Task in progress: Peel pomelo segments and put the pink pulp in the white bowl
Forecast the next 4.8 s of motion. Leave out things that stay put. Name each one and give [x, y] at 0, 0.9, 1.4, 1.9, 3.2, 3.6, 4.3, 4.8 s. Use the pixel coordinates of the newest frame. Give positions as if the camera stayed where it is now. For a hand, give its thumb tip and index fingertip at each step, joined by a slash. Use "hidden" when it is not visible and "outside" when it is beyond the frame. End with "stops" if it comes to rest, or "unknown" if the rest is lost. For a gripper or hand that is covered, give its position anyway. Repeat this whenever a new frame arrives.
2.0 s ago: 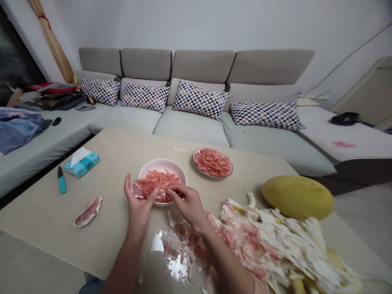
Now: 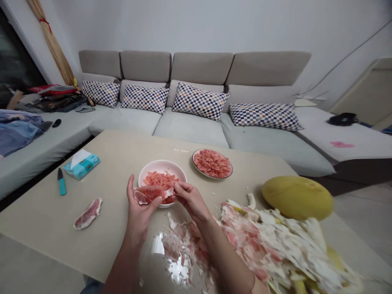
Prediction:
pink pomelo segment: [153, 194] [154, 195] [158, 201] [159, 203] [153, 221] [154, 222] [153, 218] [153, 218]
left hand: [161, 194]/[132, 176] [152, 192]/[148, 178] [161, 203]/[164, 189] [158, 207]/[161, 185] [163, 201]/[164, 206] [166, 202]/[164, 205] [160, 195]/[159, 199] [162, 195]/[161, 199]
right hand: [174, 185]/[170, 187] [173, 188]/[170, 185] [171, 195]/[167, 191] [170, 199]/[166, 196] [166, 197]/[162, 191] [164, 199]/[163, 200] [170, 191]/[167, 187] [164, 199]/[161, 199]

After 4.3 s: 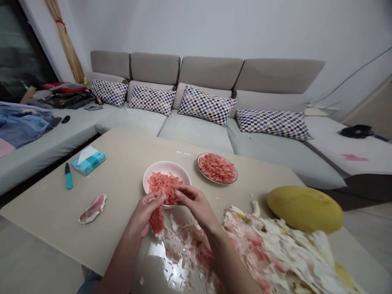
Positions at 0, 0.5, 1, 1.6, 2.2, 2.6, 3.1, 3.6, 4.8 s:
pink pomelo segment: [157, 217] [158, 217] [156, 218] [155, 214] [158, 211] [161, 204] [161, 199] [160, 197] [158, 195]
left hand: [165, 195]/[164, 199] [167, 196]/[165, 200] [167, 197]/[165, 194] [162, 190]/[160, 185] [156, 187]/[158, 187] [154, 187]/[159, 186] [167, 196]/[162, 187] [162, 193]/[157, 186] [161, 193]/[152, 182]
right hand: [175, 192]/[172, 188] [169, 200]/[166, 199] [172, 199]/[168, 200] [186, 194]/[186, 202] [173, 216]/[169, 204] [169, 204]/[168, 204] [171, 196]/[170, 196] [172, 193]/[170, 191] [172, 191]/[169, 195]

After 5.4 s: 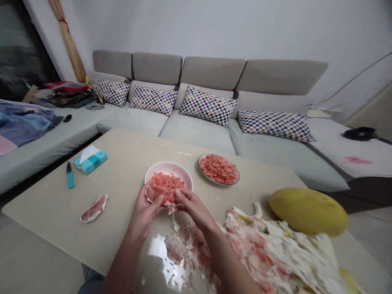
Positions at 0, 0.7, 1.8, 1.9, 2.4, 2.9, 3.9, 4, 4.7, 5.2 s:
pink pomelo segment: [161, 195] [160, 196] [163, 206] [164, 206] [165, 206] [164, 206] [162, 206] [162, 206] [163, 203] [164, 201]
left hand: [164, 194]/[155, 181] [164, 193]/[153, 181] [166, 192]/[166, 194] [167, 193]/[167, 192] [173, 197]/[167, 195] [171, 198]/[166, 195] [167, 193]/[163, 194] [168, 193]/[163, 195] [169, 191]/[165, 190] [168, 188]/[166, 187]
right hand: [175, 191]/[170, 195] [172, 195]/[173, 191] [171, 198]/[171, 183] [171, 199]/[169, 184] [174, 193]/[172, 196] [176, 193]/[173, 197] [171, 196]/[169, 191] [168, 198]/[167, 195] [174, 196]/[172, 193] [175, 193]/[171, 183]

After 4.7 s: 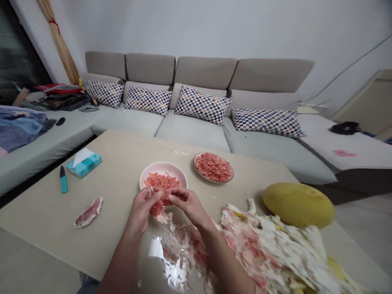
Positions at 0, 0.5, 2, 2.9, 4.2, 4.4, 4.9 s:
left hand: [163, 191]/[159, 191] [162, 188]/[161, 188] [163, 189]/[159, 188] [156, 187]/[158, 182] [162, 197]/[157, 180] stops
right hand: [168, 197]/[166, 193] [170, 193]/[165, 184] [172, 189]/[169, 190] [173, 192]/[168, 190] [175, 197]/[174, 204] [175, 197]/[175, 204] [173, 199]/[172, 204]

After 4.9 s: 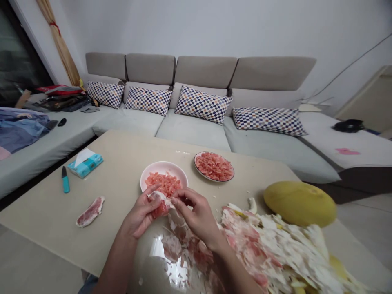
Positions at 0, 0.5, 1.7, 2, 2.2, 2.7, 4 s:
pink pomelo segment: [160, 205] [161, 210] [162, 201] [161, 194] [161, 193] [158, 195] [156, 194]
left hand: [163, 197]/[159, 181] [165, 206]/[169, 192] [156, 187]/[167, 189] [166, 197]/[165, 188] [166, 195]/[163, 187] [165, 196]/[163, 189] [161, 194]/[156, 188]
right hand: [173, 198]/[172, 203] [186, 193]/[181, 195] [169, 206]/[164, 195] [170, 195]/[169, 188] [170, 194]/[170, 186] [171, 193]/[167, 194] [174, 188]/[171, 184]

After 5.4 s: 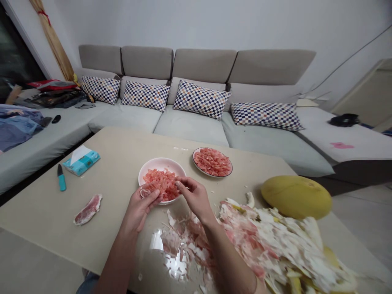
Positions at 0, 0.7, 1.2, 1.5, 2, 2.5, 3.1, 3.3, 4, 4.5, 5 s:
right hand: [175, 183]/[172, 181] [170, 188]/[168, 188] [178, 183]/[175, 180] [174, 186]/[171, 179] [172, 191]/[171, 193] [167, 195]/[164, 186] [167, 195]/[168, 195] [171, 190]/[172, 192] [164, 194]/[163, 190] [168, 192]/[166, 193] [172, 188]/[172, 187]

